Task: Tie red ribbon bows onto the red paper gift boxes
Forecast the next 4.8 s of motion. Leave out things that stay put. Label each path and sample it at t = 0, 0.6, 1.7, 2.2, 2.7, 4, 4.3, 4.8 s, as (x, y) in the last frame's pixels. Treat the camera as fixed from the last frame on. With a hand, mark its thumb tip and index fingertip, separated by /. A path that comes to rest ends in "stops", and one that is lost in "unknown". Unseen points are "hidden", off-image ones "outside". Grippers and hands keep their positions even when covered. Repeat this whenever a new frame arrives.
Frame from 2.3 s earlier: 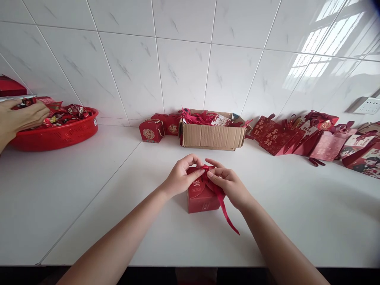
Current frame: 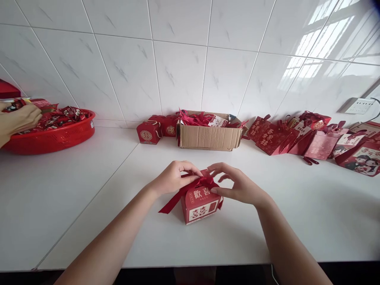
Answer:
red gift box with white label: (200, 201) (193, 181) stops
red ribbon bow: (204, 180) (194, 163) (189, 165) stops
left hand: (199, 177)/(202, 179) (192, 161)/(194, 162) (190, 159)/(192, 162) (191, 163)/(192, 165) (196, 160)/(193, 165) (192, 164)/(193, 166) (195, 162)/(186, 164) (196, 162)/(186, 166)
right hand: (214, 191)/(209, 174) (202, 167)/(197, 161) (206, 166)/(188, 169) (207, 167)/(187, 171) (207, 168)/(188, 172) (205, 168)/(188, 173) stops

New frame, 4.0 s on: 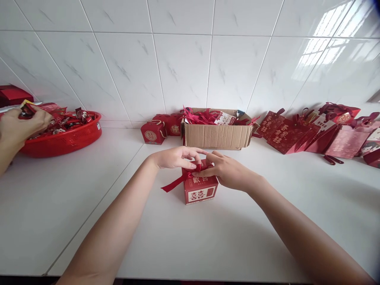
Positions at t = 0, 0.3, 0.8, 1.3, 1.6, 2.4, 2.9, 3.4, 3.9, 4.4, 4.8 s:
red ribbon bow: (194, 169) (193, 171) (193, 171) (201, 167) (201, 168) (201, 172) stops
left hand: (198, 168)/(199, 170) (201, 166)/(192, 168) (202, 166)/(191, 170) (202, 162)/(199, 167) (202, 163)/(188, 170) (202, 172)/(196, 173) (200, 170)/(192, 173) (199, 169)/(189, 175) (198, 168)/(187, 175) (199, 170)/(188, 171) (200, 171)/(190, 172)
right hand: (212, 170)/(194, 176) (210, 170)/(193, 176) (210, 171)/(193, 176) (212, 164)/(203, 165) (211, 163)/(206, 165) (212, 163)/(219, 171) (211, 178)/(221, 186) (211, 178)/(224, 183) (211, 195)/(220, 202) (204, 167)/(216, 176) (205, 163)/(213, 170)

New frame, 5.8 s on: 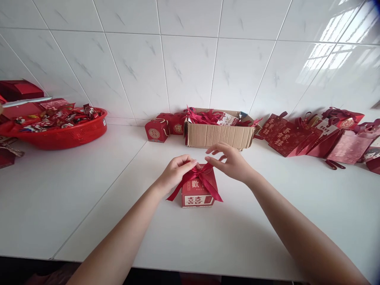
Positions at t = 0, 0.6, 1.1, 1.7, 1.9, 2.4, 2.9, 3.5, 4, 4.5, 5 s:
left hand: (198, 161)/(198, 169) (198, 165)/(188, 172) (198, 166)/(187, 170) (204, 172)/(194, 172) stops
right hand: (207, 160)/(207, 158) (200, 173)/(199, 176) (202, 170)/(199, 174) (207, 169)/(220, 174) (207, 166)/(219, 172) (208, 164)/(218, 170) (208, 162)/(213, 173) (202, 169)/(201, 170) (198, 177)/(198, 180) (199, 179)/(199, 184) (199, 179)/(199, 183)

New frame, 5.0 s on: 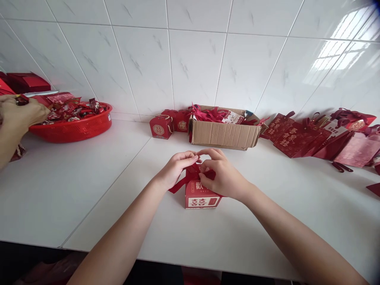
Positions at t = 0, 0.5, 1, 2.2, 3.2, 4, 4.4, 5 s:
red gift box with white label: (202, 191) (200, 193) (200, 185) (199, 179) (200, 178) (199, 176) (223, 164) (288, 158)
red ribbon bow: (197, 173) (202, 177) (203, 168) (201, 162) (197, 164) (197, 162) (222, 151) (295, 150)
left hand: (200, 158)/(200, 163) (204, 165)/(194, 168) (204, 166)/(193, 163) (202, 162)/(193, 158) (178, 154)/(184, 154) (188, 154)/(189, 151) (187, 160)/(188, 154) (191, 168)/(192, 159)
right hand: (204, 176)/(204, 180) (211, 162)/(216, 170) (212, 153)/(221, 171) (210, 156)/(214, 160) unknown

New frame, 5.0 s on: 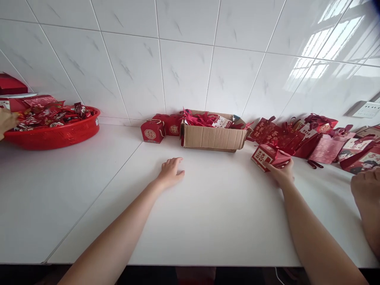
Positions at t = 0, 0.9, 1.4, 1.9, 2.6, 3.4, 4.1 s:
red gift box with rope handles: (153, 131) (153, 130) (160, 139) (204, 185) (196, 183) (204, 175) (208, 175)
left hand: (183, 172)/(184, 162) (160, 140)/(136, 135) (165, 148)/(151, 143) unknown
right hand: (264, 162)/(282, 157) (229, 162)/(235, 146) (228, 161)/(232, 148) (218, 175)/(215, 161) (211, 190)/(206, 180) (244, 162)/(244, 158) (222, 139)/(222, 130)

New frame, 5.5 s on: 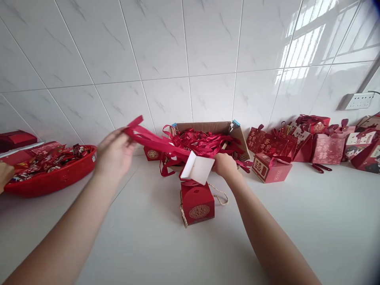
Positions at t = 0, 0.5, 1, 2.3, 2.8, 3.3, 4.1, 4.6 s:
cardboard box of ribbons: (209, 146) (209, 146) (208, 145) (210, 145) (208, 146) (208, 150) (206, 152) (200, 154)
long red ribbon: (156, 141) (149, 176) (141, 218) stops
bunch of red ribbons: hidden hidden hidden hidden (114, 89) (134, 138) (155, 190) (155, 190)
red ribbon strand: (166, 164) (166, 164) (166, 164) (166, 164) (166, 164) (166, 164) (164, 154) (133, 168)
white printed paper tag: (199, 169) (199, 169) (196, 166) (205, 155) (205, 155) (205, 155) hidden hidden
right hand: (216, 168)/(214, 165) (217, 169)/(214, 167) (217, 170)/(213, 166) (217, 168)/(212, 164) (217, 170)/(213, 166) (214, 163)/(212, 157) (210, 163)/(211, 152) (210, 176)/(204, 165)

